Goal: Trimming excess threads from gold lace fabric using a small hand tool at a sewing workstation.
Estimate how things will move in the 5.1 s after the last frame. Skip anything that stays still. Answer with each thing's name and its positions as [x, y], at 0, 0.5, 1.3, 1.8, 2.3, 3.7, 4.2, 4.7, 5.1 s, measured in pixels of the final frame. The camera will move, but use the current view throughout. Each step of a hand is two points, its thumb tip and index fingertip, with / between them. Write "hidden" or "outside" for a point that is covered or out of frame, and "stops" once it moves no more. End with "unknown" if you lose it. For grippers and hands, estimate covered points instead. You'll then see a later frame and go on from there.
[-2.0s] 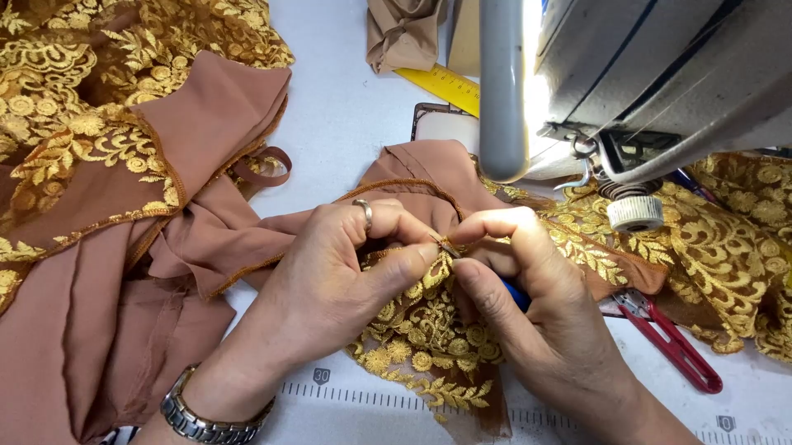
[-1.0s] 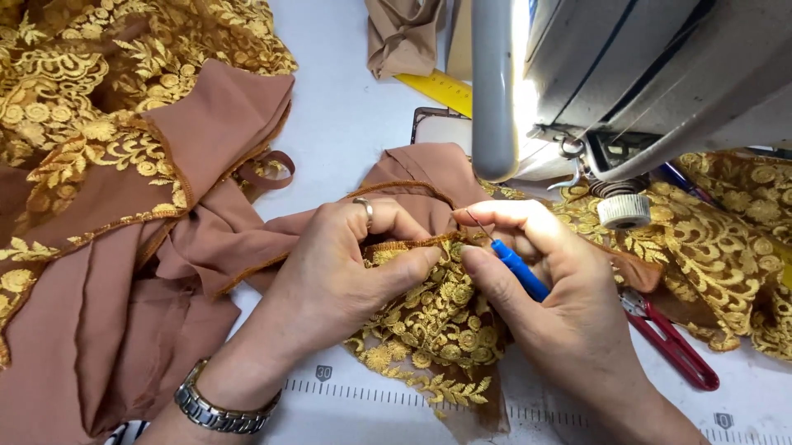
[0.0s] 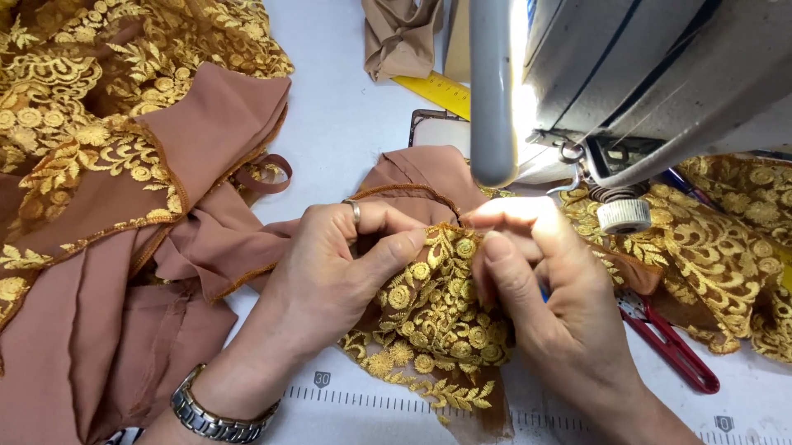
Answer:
blue seam ripper: [542, 292] [518, 291] [515, 292] stops
left hand: [423, 235]/[433, 255] [424, 235]/[444, 248] [426, 236]/[443, 249] [425, 237]/[441, 255] [421, 234]/[425, 270] [422, 237]/[430, 267] stops
right hand: [491, 244]/[469, 223] [463, 261]/[448, 241] [460, 265]/[448, 244] [458, 265]/[450, 245] [455, 270]/[449, 241] [454, 272]/[447, 244] stops

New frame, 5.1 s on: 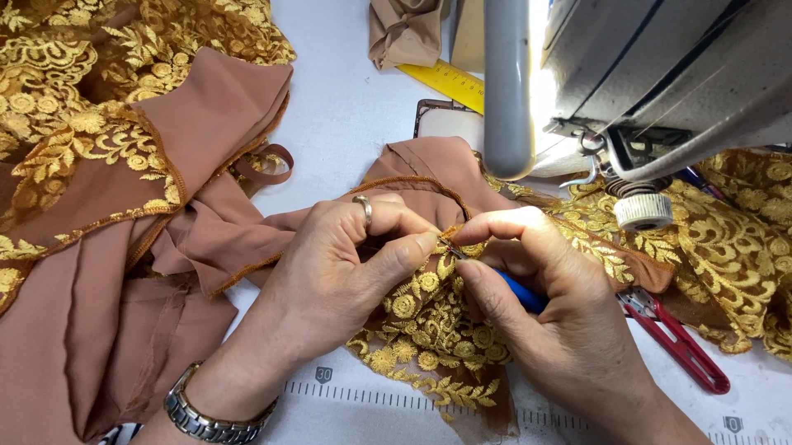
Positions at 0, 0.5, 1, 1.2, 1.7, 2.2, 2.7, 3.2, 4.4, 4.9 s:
blue seam ripper: [519, 290] [528, 293] [526, 293] [527, 293] [524, 293] [515, 289] [513, 286] [523, 297] hidden [529, 257]
left hand: [433, 237]/[441, 263] [432, 235]/[443, 263] [434, 235]/[443, 260] [433, 238]/[443, 259] [434, 235]/[439, 261] [432, 241]/[437, 270] [446, 256]/[450, 264] [437, 253]/[447, 254] [445, 252]/[441, 262] [443, 249]/[446, 266]
right hand: [463, 271]/[457, 243] [469, 264]/[454, 242] [466, 265]/[454, 241] [467, 267]/[453, 242] [463, 268]/[456, 244] [461, 272]/[457, 246] [462, 266]/[462, 243] [465, 259]/[458, 234] [505, 221]/[474, 213] [482, 239]/[468, 224]

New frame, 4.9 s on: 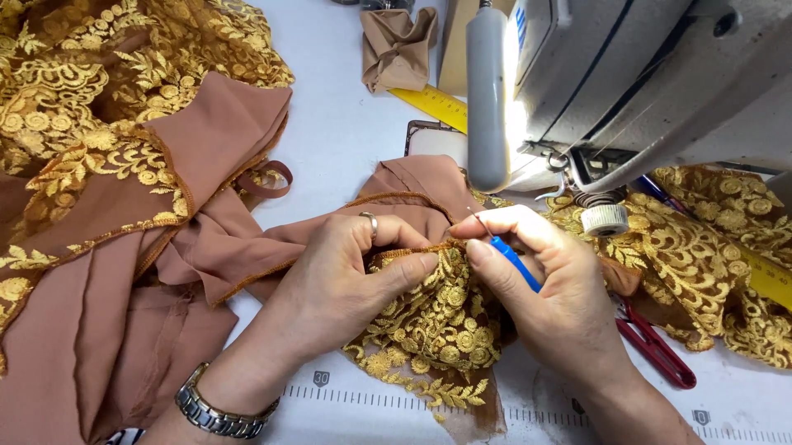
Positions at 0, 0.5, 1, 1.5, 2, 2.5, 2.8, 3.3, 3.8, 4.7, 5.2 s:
blue seam ripper: [512, 262] [509, 267] [499, 268] [521, 275] [517, 268] [509, 263] [512, 275] [519, 296] stops
left hand: [436, 256]/[438, 272] [432, 260]/[440, 276] [438, 270]/[446, 272] [424, 254]/[424, 276] [426, 251]/[425, 272] [424, 250]/[424, 275] [414, 237]/[421, 253] [420, 237]/[432, 240] [421, 239]/[434, 241] [421, 241]/[434, 240] [421, 241]/[436, 247]
right hand: [470, 246]/[457, 234] [459, 255]/[452, 237] [454, 257]/[466, 264] [478, 266]/[488, 265] [473, 252]/[482, 244] [462, 246]/[463, 263] [487, 248]/[462, 225] [464, 259]/[448, 237] [460, 262]/[444, 242] stops

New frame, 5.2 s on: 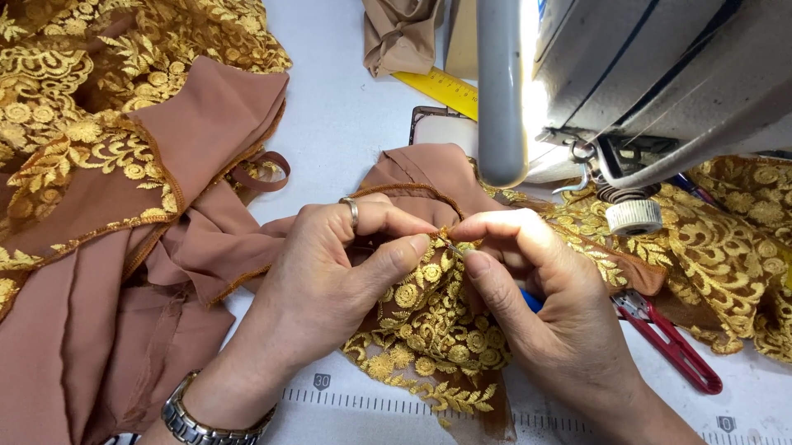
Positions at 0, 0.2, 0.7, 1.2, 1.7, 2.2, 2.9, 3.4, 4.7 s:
blue seam ripper: [531, 299] [530, 300] [536, 300] [534, 300] [533, 299] [531, 300] [530, 306] hidden [513, 290]
left hand: [428, 239]/[444, 244] [427, 241]/[443, 246] [425, 239]/[444, 240] [425, 239]/[442, 242] [425, 242]/[442, 243] [427, 243]/[443, 246] [434, 255]/[438, 257] [439, 253]/[435, 265] [453, 270]/[455, 273]
right hand: [468, 261]/[455, 240] [470, 261]/[453, 240] [476, 256]/[451, 237] [474, 257]/[452, 238] [473, 258]/[452, 239] [470, 260]/[456, 242] [469, 269]/[466, 246] [473, 256]/[444, 234] [455, 289]/[454, 290]

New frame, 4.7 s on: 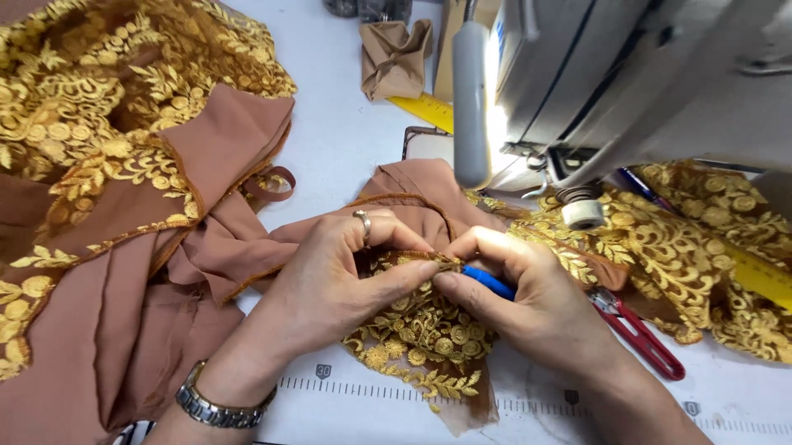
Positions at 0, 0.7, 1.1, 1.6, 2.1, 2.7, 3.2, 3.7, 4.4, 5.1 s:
blue seam ripper: [486, 281] [545, 263] [559, 256] [556, 263] [537, 277] [576, 281] [644, 287] [592, 319] [520, 255] [528, 253]
brown garment with gold lace: [233, 241] [207, 242] [202, 251] [137, 253] [125, 295] [131, 310] [164, 319] [163, 266] [207, 216] [217, 211]
left hand: [434, 263]/[437, 267] [258, 290]/[283, 268] [157, 239]/[166, 218] [265, 361]/[244, 276] outside outside [49, 285]/[120, 223] [394, 282]/[392, 269] [415, 250]/[410, 246] [392, 229]/[387, 242]
right hand: [437, 281]/[437, 283] [501, 262]/[496, 277] [514, 249]/[516, 259] [508, 257]/[507, 266] [482, 280]/[475, 259] [521, 268]/[515, 304] [587, 274]/[578, 296] [527, 321]/[505, 291] [467, 251]/[466, 257] [481, 233]/[493, 264]

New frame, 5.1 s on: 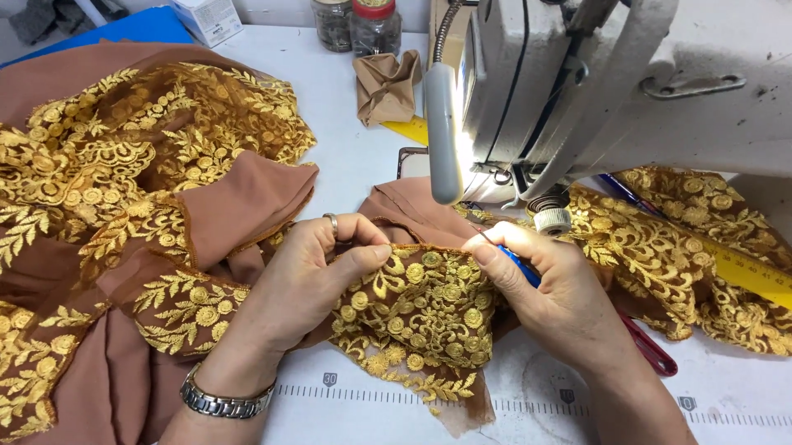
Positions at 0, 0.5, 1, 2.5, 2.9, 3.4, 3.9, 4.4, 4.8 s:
blue seam ripper: [517, 266] [525, 281] [625, 391] [675, 326] [668, 330] [663, 328] [666, 329] [665, 331] [672, 335]
brown garment with gold lace: [235, 241] [219, 252] [250, 288] [249, 302] [234, 293] [237, 327] [248, 318] [250, 314] [256, 318]
left hand: [391, 249]/[387, 261] [364, 277]/[362, 282] outside [306, 356]/[305, 314] [294, 357]/[282, 355] [399, 431]/[421, 388] [398, 410]/[381, 321] [395, 408]/[378, 323] [399, 417]/[391, 349]
right hand: [473, 250]/[487, 277] [471, 302]/[470, 287] [568, 382]/[565, 391] [637, 303]/[632, 302] [631, 306]/[627, 302] [627, 305]/[624, 303] [627, 306]/[619, 300] [628, 308]/[620, 301] [638, 305]/[623, 303]

